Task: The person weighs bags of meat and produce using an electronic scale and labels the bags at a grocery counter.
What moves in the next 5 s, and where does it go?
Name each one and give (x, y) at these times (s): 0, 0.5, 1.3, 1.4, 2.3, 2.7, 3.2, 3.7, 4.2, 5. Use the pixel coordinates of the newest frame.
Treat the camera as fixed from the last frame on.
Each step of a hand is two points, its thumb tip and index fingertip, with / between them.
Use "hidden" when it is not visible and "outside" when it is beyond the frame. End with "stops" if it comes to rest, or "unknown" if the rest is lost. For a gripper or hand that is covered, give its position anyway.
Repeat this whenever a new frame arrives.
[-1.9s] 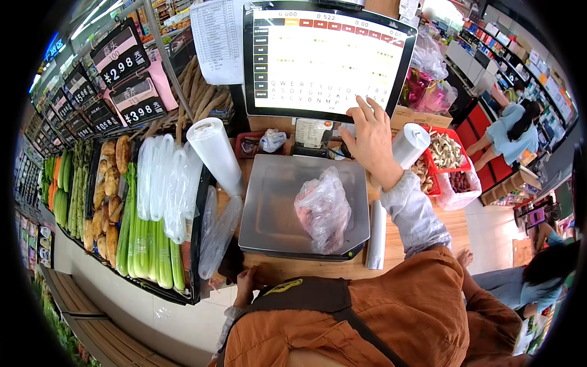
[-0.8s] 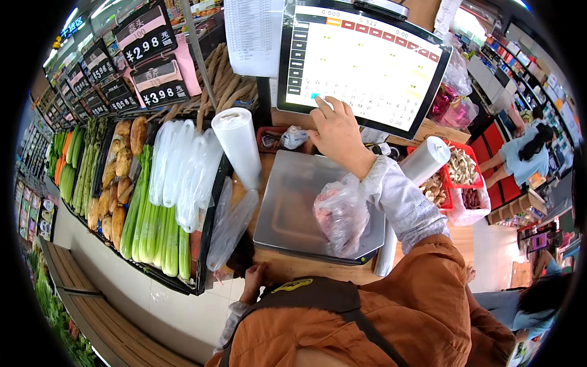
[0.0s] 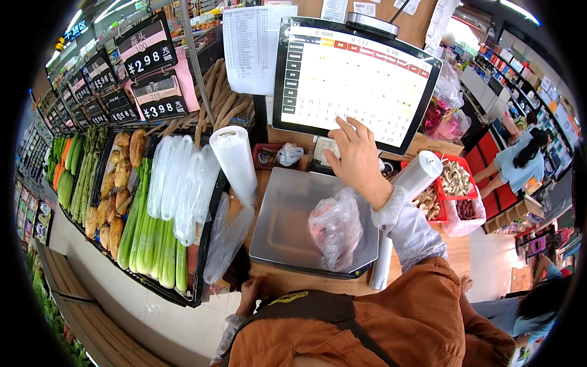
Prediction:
clear plastic bag of meat: (336, 228) (336, 228) (336, 228) (336, 228) (336, 228) (344, 230) (346, 230) (309, 230) (305, 231) (325, 227)
white price label: hidden hidden hidden hidden hidden hidden (347, 285) (338, 236) (331, 238) (345, 233)
left hand: (259, 277)/(265, 281) (259, 277)/(264, 281) (259, 277)/(264, 281) (259, 277)/(263, 281) (275, 270)/(275, 269) (349, 244)/(340, 202) (339, 221)/(339, 193) (271, 236)/(270, 223) (270, 234)/(269, 220) (299, 228)/(301, 210)
right hand: (331, 149)/(335, 135) (335, 169)/(340, 153) (344, 137)/(350, 124) (344, 103)/(352, 90) (378, 276)/(381, 273) (362, 278)/(365, 277) (355, 286)/(357, 287) (345, 237)/(348, 240) (332, 242)/(340, 234) (296, 238)/(304, 218)

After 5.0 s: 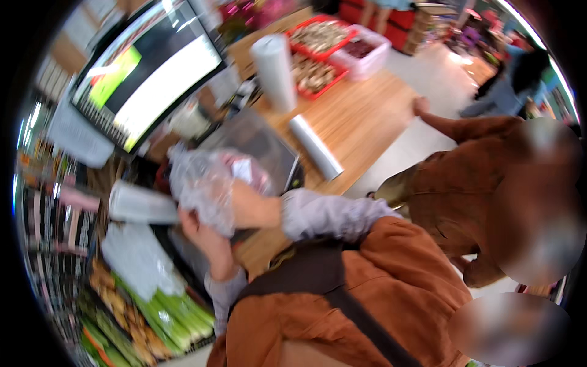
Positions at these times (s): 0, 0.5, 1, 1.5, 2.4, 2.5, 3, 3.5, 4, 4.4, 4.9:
clear plastic bag of meat: (225, 182) (222, 203) (222, 203) (222, 203) (211, 199) (211, 199) (208, 192) (215, 158) (237, 135) (270, 113) (309, 96)
white price label: (242, 170) (243, 178) (243, 178) (243, 178) (240, 188) (240, 188) (239, 179) (254, 162) (284, 146) (314, 131) (348, 127)
left hand: (205, 204)/(194, 192) (224, 266)/(220, 261) (244, 264)/(252, 265) (248, 266)/(258, 270) (236, 199)/(225, 194) (235, 198)/(225, 194) (211, 190)/(212, 185) (220, 168)/(216, 159) (247, 142)/(242, 128) (286, 127)/(281, 116) (329, 115)/(327, 109)
right hand: (207, 214)/(195, 196) (265, 242)/(257, 238) (266, 215)/(263, 211) (273, 178)/(273, 172) (258, 183)/(260, 175) (258, 183)/(261, 175) (257, 180)/(262, 174) (263, 164)/(270, 161) (290, 150)/(295, 146) (318, 139)/(320, 139) (348, 139)/(350, 137)

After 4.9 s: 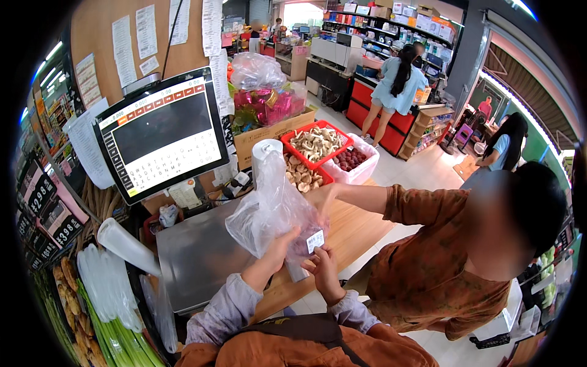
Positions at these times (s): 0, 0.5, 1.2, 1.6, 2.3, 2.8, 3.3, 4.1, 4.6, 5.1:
clear plastic bag of meat: (280, 218) (298, 213) (421, 211) stops
white price label: (316, 241) (329, 241) hidden hidden hidden hidden hidden hidden hidden hidden
left hand: (300, 229)/(300, 222) (316, 232)/(315, 231) (300, 252)/(303, 252) (261, 275)/(266, 274) (221, 326)/(230, 328) (229, 326)/(235, 334) (255, 327)/(256, 341) (270, 324)/(262, 338) (284, 336)/(284, 345) (283, 339)/(285, 341)
right hand: (316, 249)/(319, 247) (329, 251)/(329, 249) (310, 259)/(311, 259) (298, 260)/(302, 257) (280, 294)/(285, 290) (239, 322)/(240, 320) (249, 318)/(244, 336) (260, 308)/(256, 332) (265, 318)/(248, 331) (264, 324)/(255, 334)

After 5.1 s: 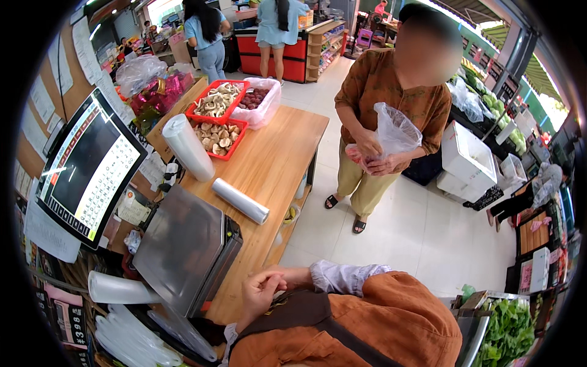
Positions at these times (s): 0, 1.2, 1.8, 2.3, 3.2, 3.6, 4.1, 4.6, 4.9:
left hand: (277, 275)/(282, 277) (249, 269)/(279, 271) (256, 290)/(261, 280) (260, 311)/(267, 302) (272, 317)/(276, 311) (274, 316)/(270, 304) (263, 306)/(283, 290) (274, 281)/(291, 277) (285, 266)/(299, 263)
right hand: (256, 274)/(255, 288) (257, 296)/(257, 305) (241, 309)/(236, 304) (260, 324)/(256, 321) (240, 320)/(246, 330) (240, 318)/(242, 328) (261, 317)/(260, 318) (272, 311)/(271, 312) (286, 303)/(285, 304)

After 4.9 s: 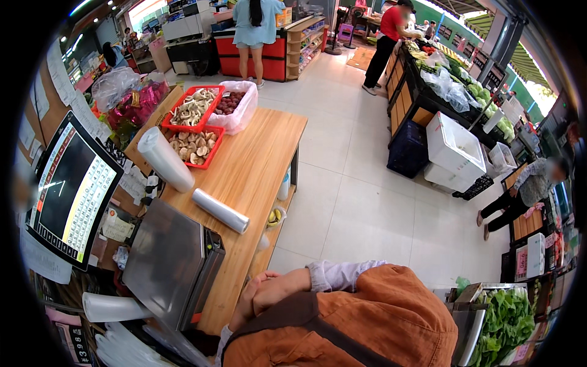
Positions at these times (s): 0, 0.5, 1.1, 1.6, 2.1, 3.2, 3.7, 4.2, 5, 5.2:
left hand: (264, 279)/(279, 274) (272, 263)/(287, 267) (252, 318)/(257, 310) (237, 324)/(242, 318) (244, 316)/(249, 312) (356, 253)/(353, 250) (360, 259)/(357, 256) (320, 305)/(322, 303) (304, 323)/(309, 320) (314, 318)/(318, 312)
right hand: (270, 314)/(270, 315) (281, 310)/(274, 314) (259, 345)/(246, 346) (229, 340)/(231, 340) (231, 332)/(234, 339) (320, 248)/(324, 268) (324, 248)/(319, 262) (286, 291)/(281, 303) (271, 311)/(267, 318) (277, 307)/(273, 312)

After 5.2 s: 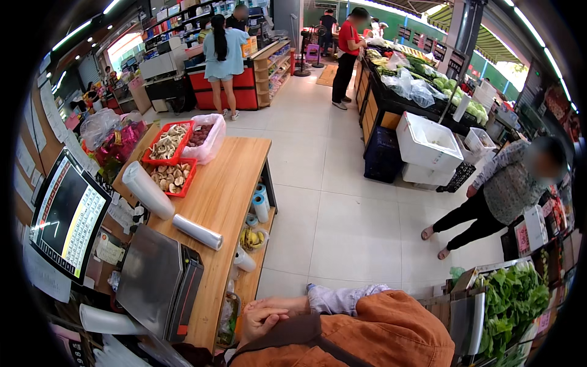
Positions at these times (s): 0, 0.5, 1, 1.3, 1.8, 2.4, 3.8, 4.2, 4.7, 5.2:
left hand: (278, 315)/(284, 311) (297, 276)/(301, 274) (296, 265)/(300, 262) (288, 268)/(293, 266) (272, 286)/(277, 285) (269, 287)/(277, 284) (269, 291)/(276, 287) (255, 302)/(266, 296) (245, 296)/(256, 293) (295, 194)/(301, 197)
right hand: (250, 310)/(246, 315) (268, 279)/(268, 286) (269, 275)/(269, 280) (262, 278)/(262, 283) (250, 293)/(249, 298) (250, 295)/(248, 299) (252, 295)/(252, 303) (244, 301)/(242, 310) (238, 297)/(235, 304) (291, 212)/(279, 208)

